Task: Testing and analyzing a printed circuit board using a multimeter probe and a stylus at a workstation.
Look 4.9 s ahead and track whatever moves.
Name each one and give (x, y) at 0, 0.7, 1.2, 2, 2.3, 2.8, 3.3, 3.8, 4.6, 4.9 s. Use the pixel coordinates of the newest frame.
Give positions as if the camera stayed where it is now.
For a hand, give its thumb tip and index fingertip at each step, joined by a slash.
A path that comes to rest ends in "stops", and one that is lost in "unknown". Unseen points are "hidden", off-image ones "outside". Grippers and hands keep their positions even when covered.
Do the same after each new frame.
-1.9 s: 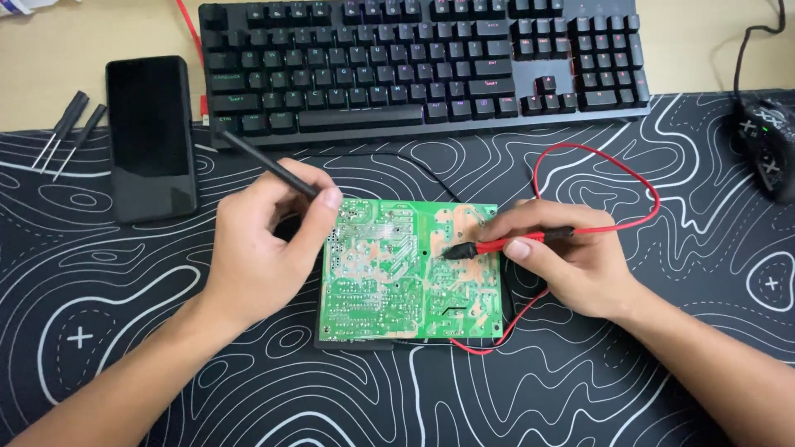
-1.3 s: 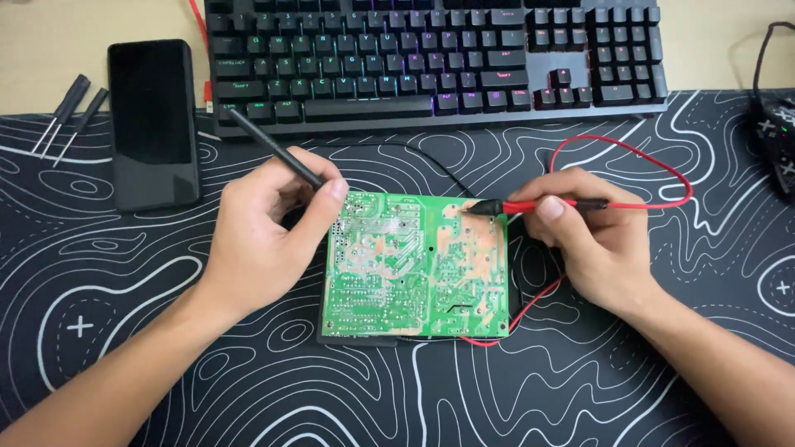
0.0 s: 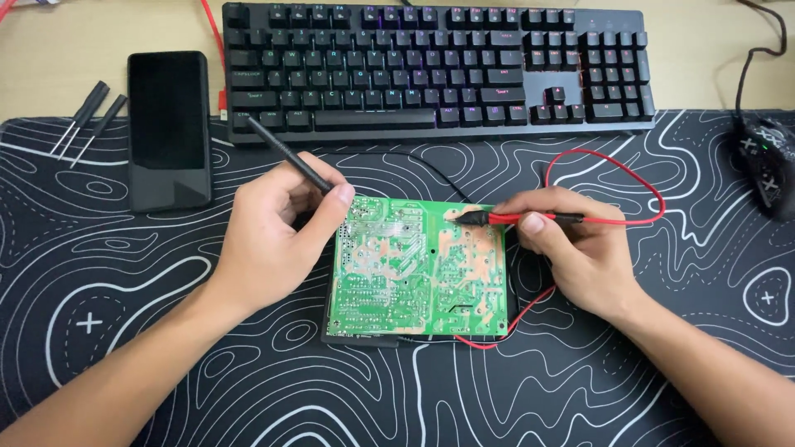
red multimeter probe: (517, 219) (516, 217) (515, 219) (516, 215) (516, 216) (517, 221) (504, 263) (489, 289) (477, 320) (477, 318)
left hand: (349, 193)/(351, 197) (337, 183)/(349, 196) (334, 179)/(349, 196) (313, 164)/(342, 183) (333, 179)/(349, 190) (330, 172)/(345, 189) (325, 174)/(339, 194) stops
right hand: (523, 215)/(503, 212) (522, 215)/(501, 211) (523, 216)/(502, 212) (524, 211)/(503, 208) (523, 214)/(503, 210) (523, 220)/(503, 214) (503, 269)/(485, 250) (486, 308)/(468, 273) (479, 332)/(453, 305) (478, 328)/(452, 303)

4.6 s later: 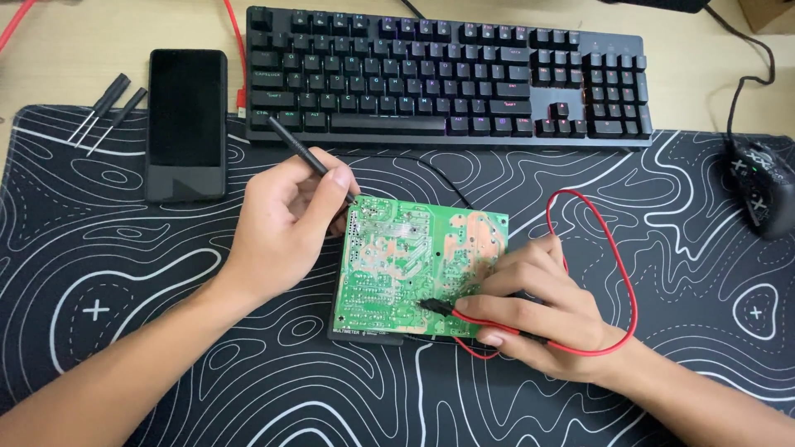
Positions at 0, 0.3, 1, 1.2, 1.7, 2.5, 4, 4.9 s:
red multimeter probe: (484, 322) (484, 320) (477, 330) (473, 335) (461, 340) (465, 337) (479, 322) (489, 300)
right hand: (486, 333)/(461, 307) (485, 330)/(459, 304) (478, 342)/(452, 316) (473, 345)/(446, 319) (460, 349)/(436, 322) (462, 346)/(440, 318) (479, 329)/(457, 308) (490, 305)/(480, 268)

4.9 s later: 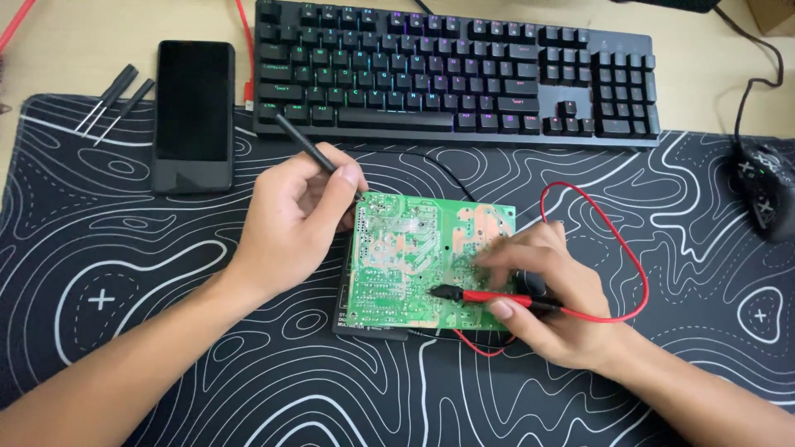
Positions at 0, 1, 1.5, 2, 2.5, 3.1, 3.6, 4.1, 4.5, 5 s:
red multimeter probe: (494, 298) (506, 274) (512, 263) (507, 251) (507, 257) (500, 258) (502, 258) (497, 256) (495, 254) (489, 250)
right hand: (496, 303)/(486, 265) (511, 275)/(498, 250) (520, 259)/(507, 247) (511, 253)/(490, 239) (514, 253)/(489, 238) (509, 259)/(483, 243) (511, 257)/(488, 239) (505, 260)/(484, 241) (501, 258)/(483, 239) (491, 254)/(474, 233)

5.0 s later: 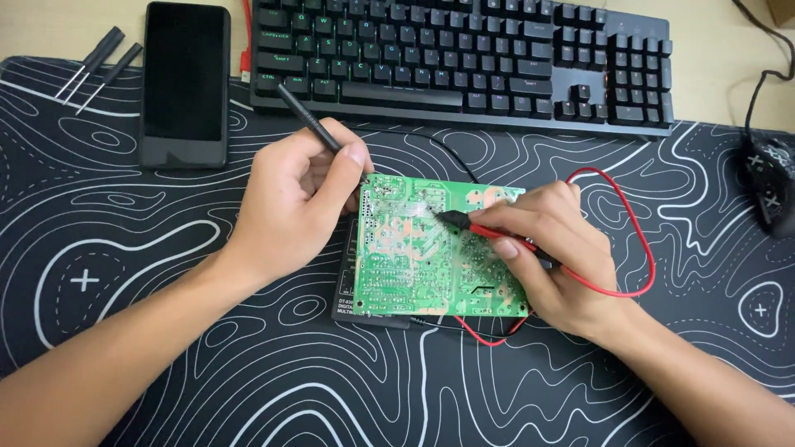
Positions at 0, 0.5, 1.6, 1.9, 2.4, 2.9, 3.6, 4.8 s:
red multimeter probe: (497, 236) (497, 228) (495, 218) (467, 178) (447, 187) (492, 174) (491, 143) (459, 131)
right hand: (500, 240)/(482, 218) (497, 231)/(477, 214) (486, 223)/(466, 208) (442, 198)/(488, 214) (433, 200)/(493, 205) (465, 188)/(469, 203) (459, 169)/(458, 127) (439, 169)/(442, 151)

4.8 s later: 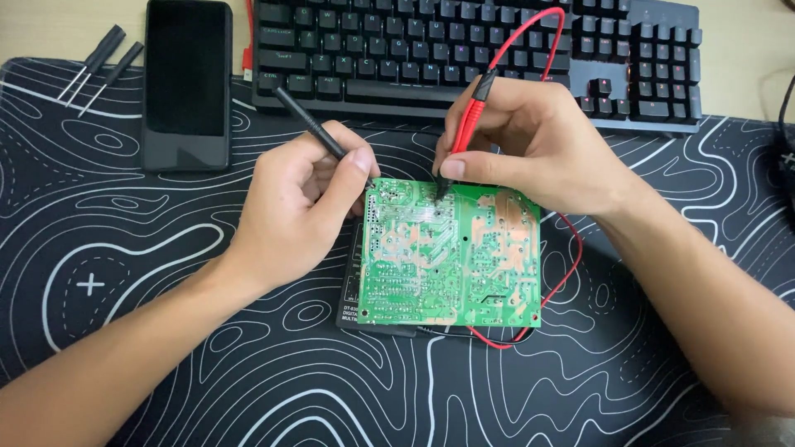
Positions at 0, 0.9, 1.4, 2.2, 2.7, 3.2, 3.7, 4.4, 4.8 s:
red multimeter probe: (466, 130) (455, 151) (453, 153) (453, 154) (460, 140) (455, 148) (456, 152) (458, 159) (452, 177)
right hand: (444, 171)/(448, 152) (429, 189)/(431, 172) (431, 191)/(435, 178) (430, 195)/(430, 181) (434, 179)/(437, 167) (429, 188)/(433, 172) (428, 193)/(430, 179) (426, 191)/(422, 175) (424, 205)/(413, 182)

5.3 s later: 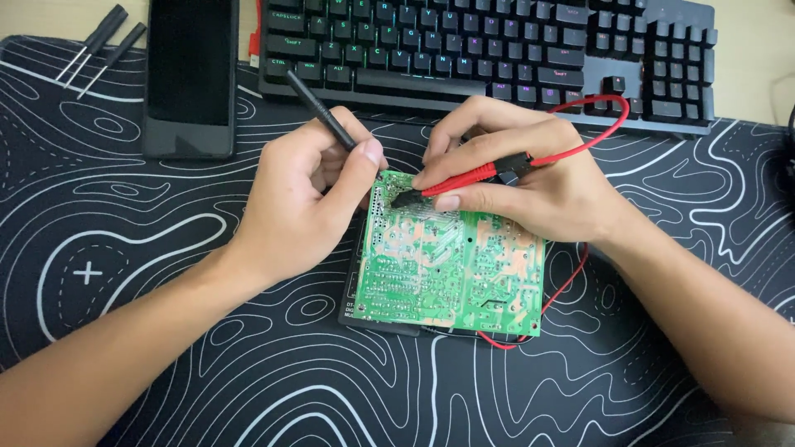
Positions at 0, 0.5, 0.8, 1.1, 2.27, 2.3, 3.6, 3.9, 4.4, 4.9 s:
red multimeter probe: (462, 180) (456, 182) (448, 189) (384, 191) (426, 187) (429, 184) (498, 143) (507, 145) (502, 165) hidden
right hand: (436, 207)/(419, 185) (434, 207)/(414, 185) (427, 212)/(406, 195) (371, 213)/(378, 203) (398, 212)/(403, 200) (401, 210)/(404, 199) (480, 122)/(468, 135) (484, 124)/(470, 140) (484, 151)/(465, 158) (445, 199)/(452, 235)

